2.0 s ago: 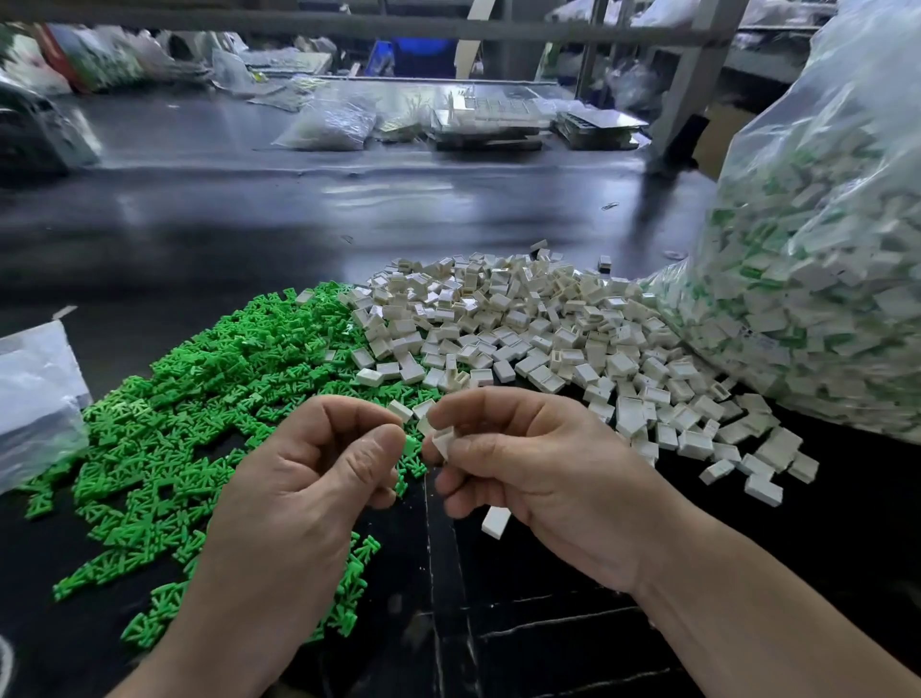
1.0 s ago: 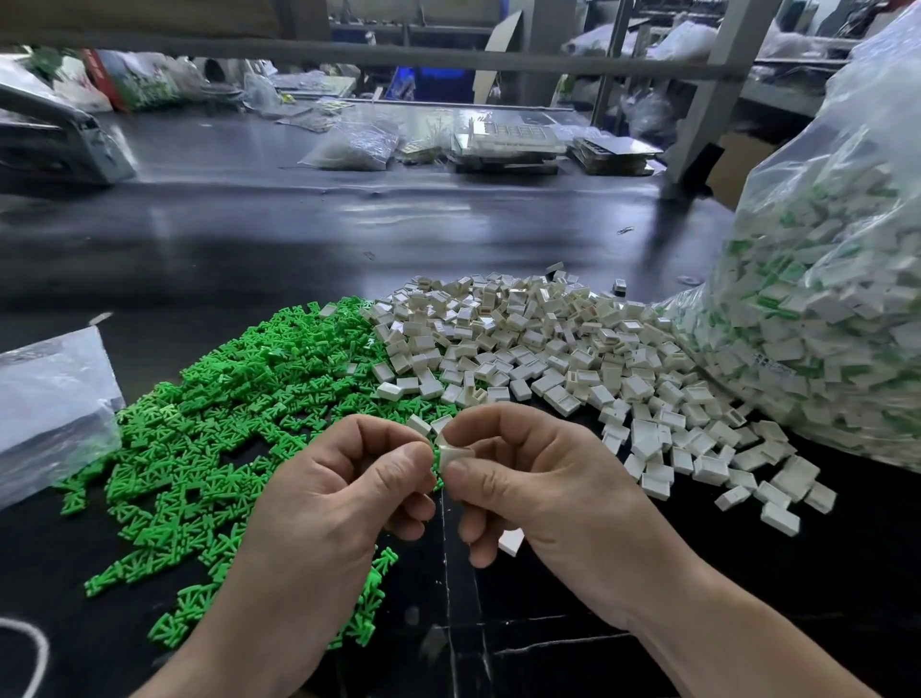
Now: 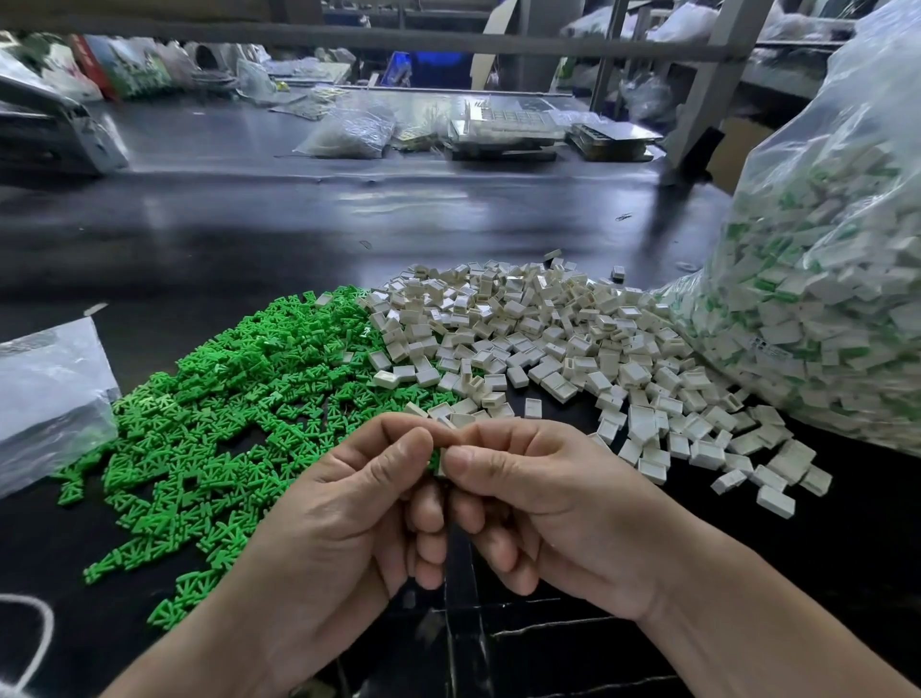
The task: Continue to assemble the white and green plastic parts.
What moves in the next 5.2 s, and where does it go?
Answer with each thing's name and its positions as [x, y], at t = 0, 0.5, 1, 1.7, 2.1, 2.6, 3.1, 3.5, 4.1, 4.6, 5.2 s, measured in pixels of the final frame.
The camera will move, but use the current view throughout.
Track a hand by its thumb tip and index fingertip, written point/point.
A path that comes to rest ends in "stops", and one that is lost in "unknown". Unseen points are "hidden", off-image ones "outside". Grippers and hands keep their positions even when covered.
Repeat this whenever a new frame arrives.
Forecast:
white plastic housing: hidden hidden hidden [492, 482] [492, 482] [486, 467] [474, 444] [466, 444] [458, 443] [452, 437] [445, 444]
green plastic clip: hidden hidden hidden hidden hidden hidden [416, 488] [415, 482] [426, 462] [439, 439] [438, 448]
left hand: [432, 450]/[457, 446] [437, 461]/[448, 444] [440, 446]/[453, 432] [432, 473]/[420, 443] [484, 548]/[459, 508] [432, 514]/[416, 477] [425, 507]/[407, 487] [420, 502]/[410, 481] [410, 448]/[424, 420] [423, 446]/[443, 423] [445, 452]/[439, 435]
right hand: [435, 459]/[418, 479] [426, 451]/[403, 485] [427, 440]/[414, 467] [514, 387]/[514, 384] [490, 477]/[480, 455] [475, 461]/[491, 465] [472, 423]/[467, 447] [468, 437]/[464, 445] [448, 455]/[437, 442] [459, 442]/[444, 442] [451, 433]/[430, 455]

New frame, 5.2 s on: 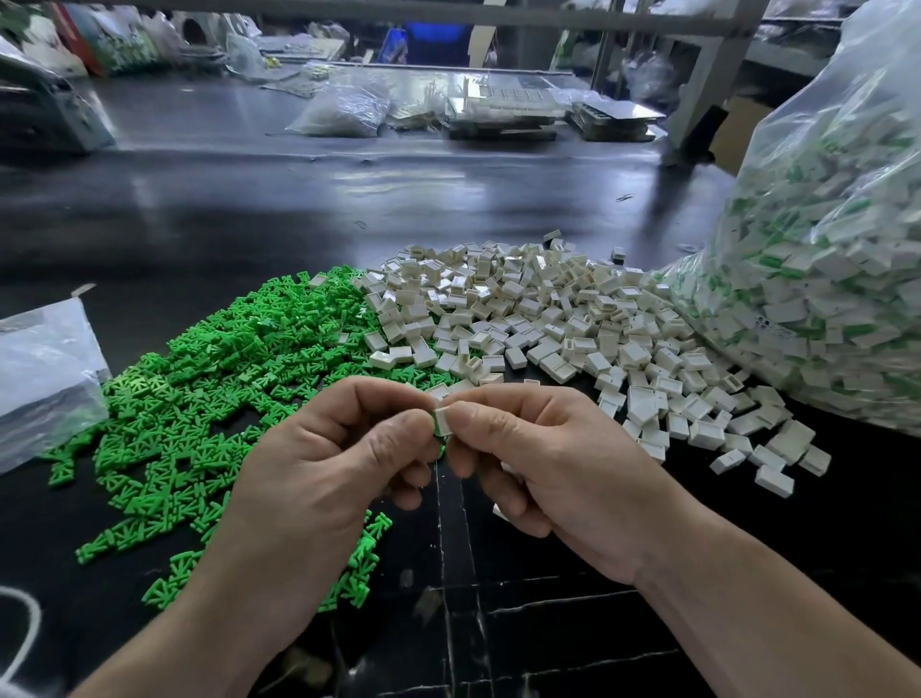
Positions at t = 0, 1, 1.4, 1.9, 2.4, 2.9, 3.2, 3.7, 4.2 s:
white plastic housing: hidden hidden hidden hidden [520, 471] [516, 476] [506, 465] [488, 444] [466, 419]
green plastic clip: hidden hidden hidden hidden [500, 468] [500, 468] [481, 494] [461, 461] [437, 420]
bunch of assembled white and green parts: hidden hidden hidden hidden [605, 392] hidden hidden hidden [529, 457]
left hand: [442, 430]/[436, 413] [434, 426]/[461, 404] [418, 407]/[454, 395] [436, 424]/[451, 403] [401, 404]/[420, 397] [485, 505]/[492, 462] [485, 506]/[466, 502] [462, 484]/[456, 478] [426, 425]/[430, 410]
right hand: [448, 412]/[426, 434] [443, 423]/[414, 451] [431, 410]/[405, 445] [428, 412]/[403, 457] [548, 338]/[565, 364] [491, 474]/[501, 444] [488, 463]/[518, 459] [468, 436]/[471, 443] [470, 417]/[453, 425]

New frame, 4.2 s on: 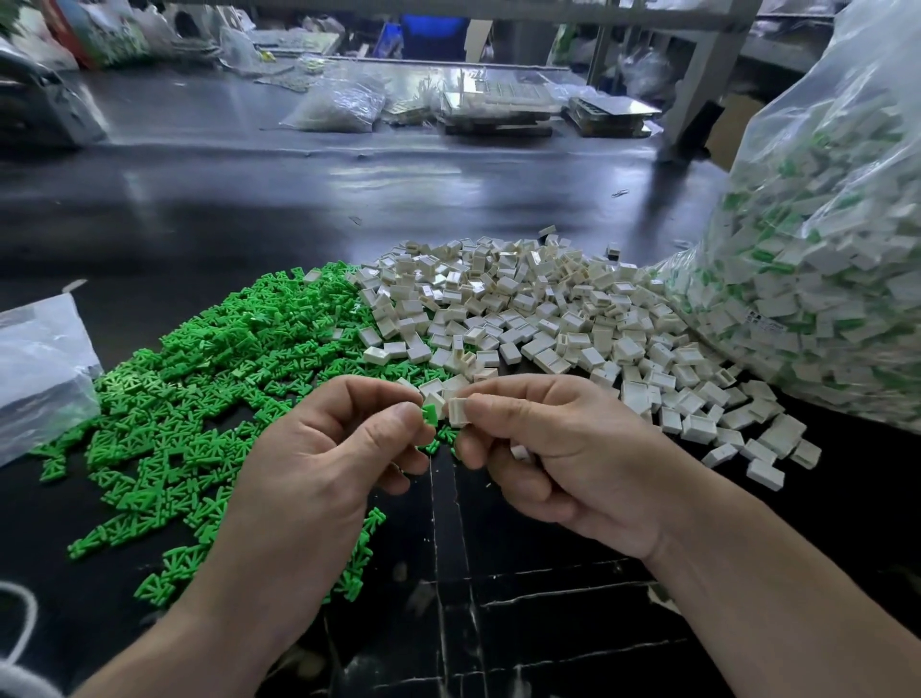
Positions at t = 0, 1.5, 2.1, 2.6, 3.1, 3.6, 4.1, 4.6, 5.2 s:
white plastic housing: [458, 412] [433, 422] [435, 412] hidden hidden hidden hidden hidden hidden
white plastic housing: hidden hidden hidden [504, 455] [510, 455] [466, 421] [459, 407] [461, 466] [467, 423]
bunch of assembled white and green parts: [521, 450] hidden [495, 464] [503, 464] [510, 463] [516, 463] [511, 450] [514, 489] [520, 462]
left hand: [418, 418]/[422, 404] [431, 417]/[462, 399] [427, 409]/[461, 391] [418, 444]/[414, 432] [412, 482]/[400, 468] [418, 433]/[432, 398] [400, 412]/[409, 408] [419, 412]/[415, 408] [403, 418]/[416, 399]
right hand: [462, 411]/[446, 419] [440, 416]/[404, 427] [443, 411]/[428, 454] [524, 371]/[519, 370] [490, 457]/[481, 432] [459, 435]/[445, 423] [459, 423]/[456, 424] [438, 455]/[444, 448] [466, 404]/[443, 410]

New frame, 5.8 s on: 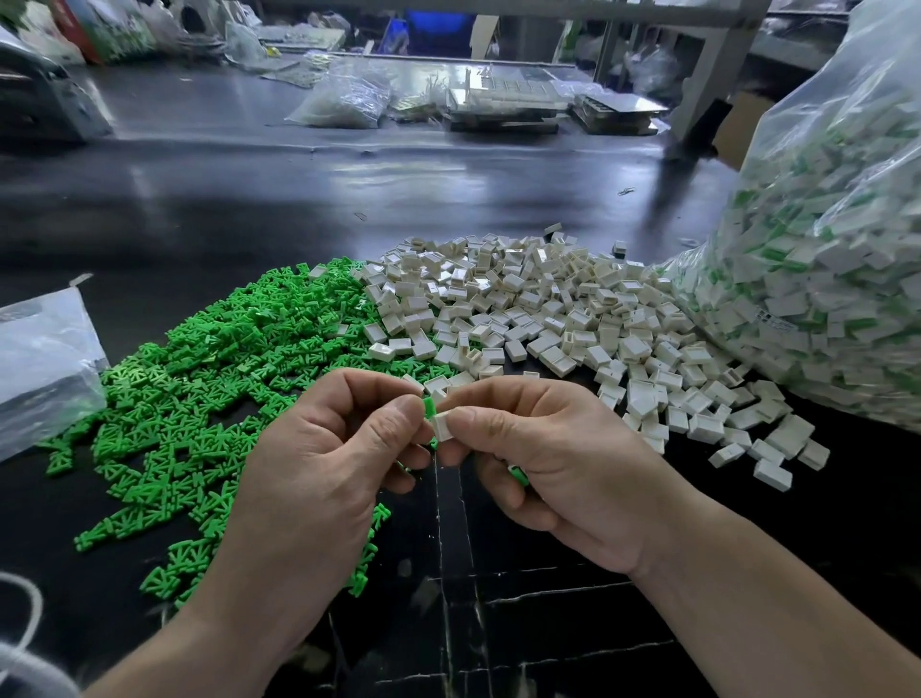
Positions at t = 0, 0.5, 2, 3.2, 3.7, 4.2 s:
bunch of assembled white and green parts: [518, 474] [511, 470] [523, 488] [590, 389] hidden hidden
left hand: [414, 411]/[422, 403] [433, 411]/[429, 403] [431, 411]/[465, 387] [372, 389]/[401, 384] [399, 492]/[383, 466] [412, 477]/[399, 469]
right hand: [447, 422]/[436, 426] [453, 408]/[439, 416] [448, 406]/[424, 429] [560, 322]/[555, 343] [506, 435]/[515, 415] [517, 438]/[522, 431]

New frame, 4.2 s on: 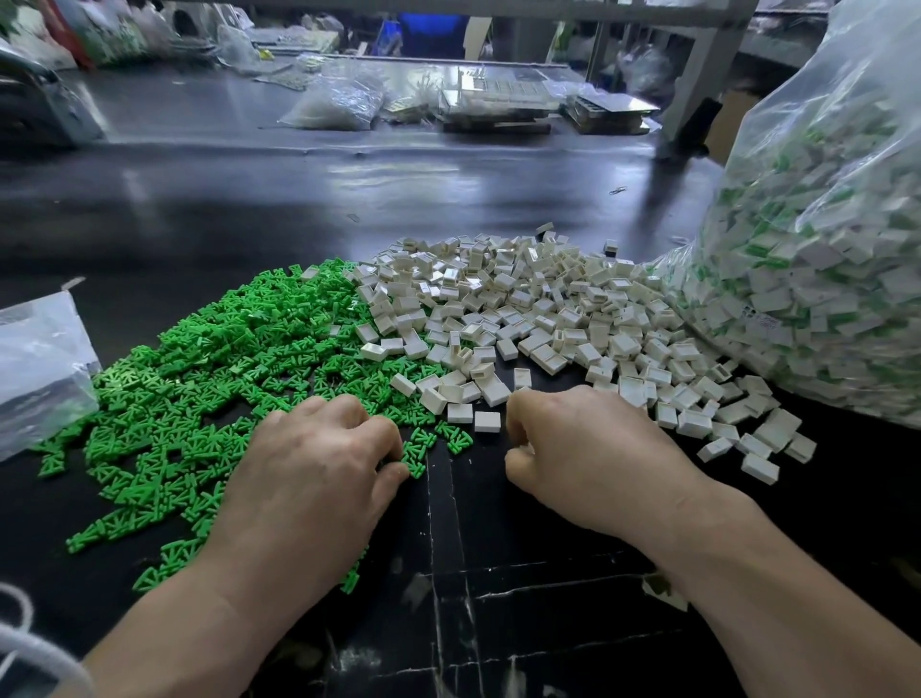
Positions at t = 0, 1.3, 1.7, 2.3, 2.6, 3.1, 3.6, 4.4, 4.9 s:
white plastic housing: hidden [441, 418] [436, 423] [432, 418] [428, 429] [468, 399] [515, 365] hidden hidden
green plastic clip: hidden [417, 411] [422, 414] [421, 418] [422, 429] [463, 394] [508, 355] hidden hidden
left hand: [404, 475]/[391, 467] [400, 409]/[412, 394] [407, 414]/[421, 401] [419, 403]/[464, 392] [426, 414]/[456, 405] [432, 430]/[453, 409] [362, 368]/[415, 355] [424, 475]/[390, 471] [442, 452]/[419, 452]
right hand: [507, 435]/[513, 428] [435, 426]/[421, 430] [432, 431]/[406, 428] [442, 417]/[415, 439] [436, 425]/[423, 450] [435, 426]/[419, 444] [507, 370]/[506, 379] [469, 419]/[474, 402] [471, 432]/[491, 423]

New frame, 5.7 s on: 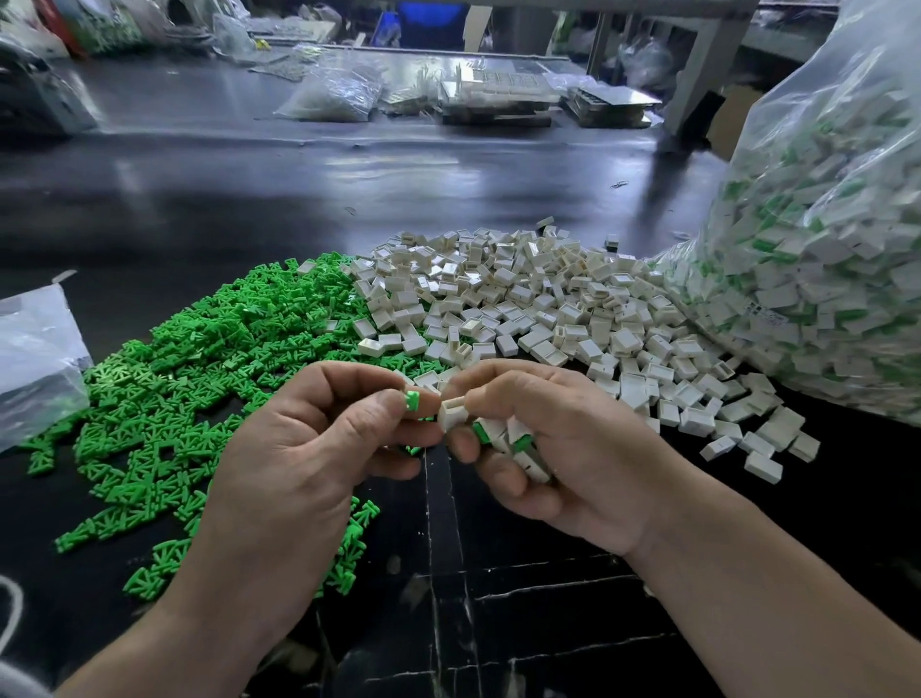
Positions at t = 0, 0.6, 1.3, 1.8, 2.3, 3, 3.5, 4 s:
white plastic housing: [452, 414] [452, 415] [438, 415] [429, 418] [430, 419] [426, 415] hidden hidden
green plastic clip: [412, 402] [424, 401] [418, 401] [422, 418] [418, 420] [420, 417] hidden hidden
bunch of assembled white and green parts: [511, 442] [506, 445] [502, 460] [503, 466] [504, 472] [505, 476] [497, 484] [490, 476]
left hand: [395, 402]/[403, 389] [402, 417]/[412, 402] [419, 406]/[412, 401] [420, 417]/[418, 417] [417, 408]/[456, 395] [422, 414]/[455, 390] [427, 424]/[439, 407] [410, 409]/[444, 398]
right hand: [457, 408]/[442, 406] [455, 421]/[437, 401] [439, 419]/[428, 420] [432, 408]/[427, 426] [440, 414]/[408, 431] [434, 405]/[397, 423] [420, 415]/[401, 441] [422, 404]/[436, 459]

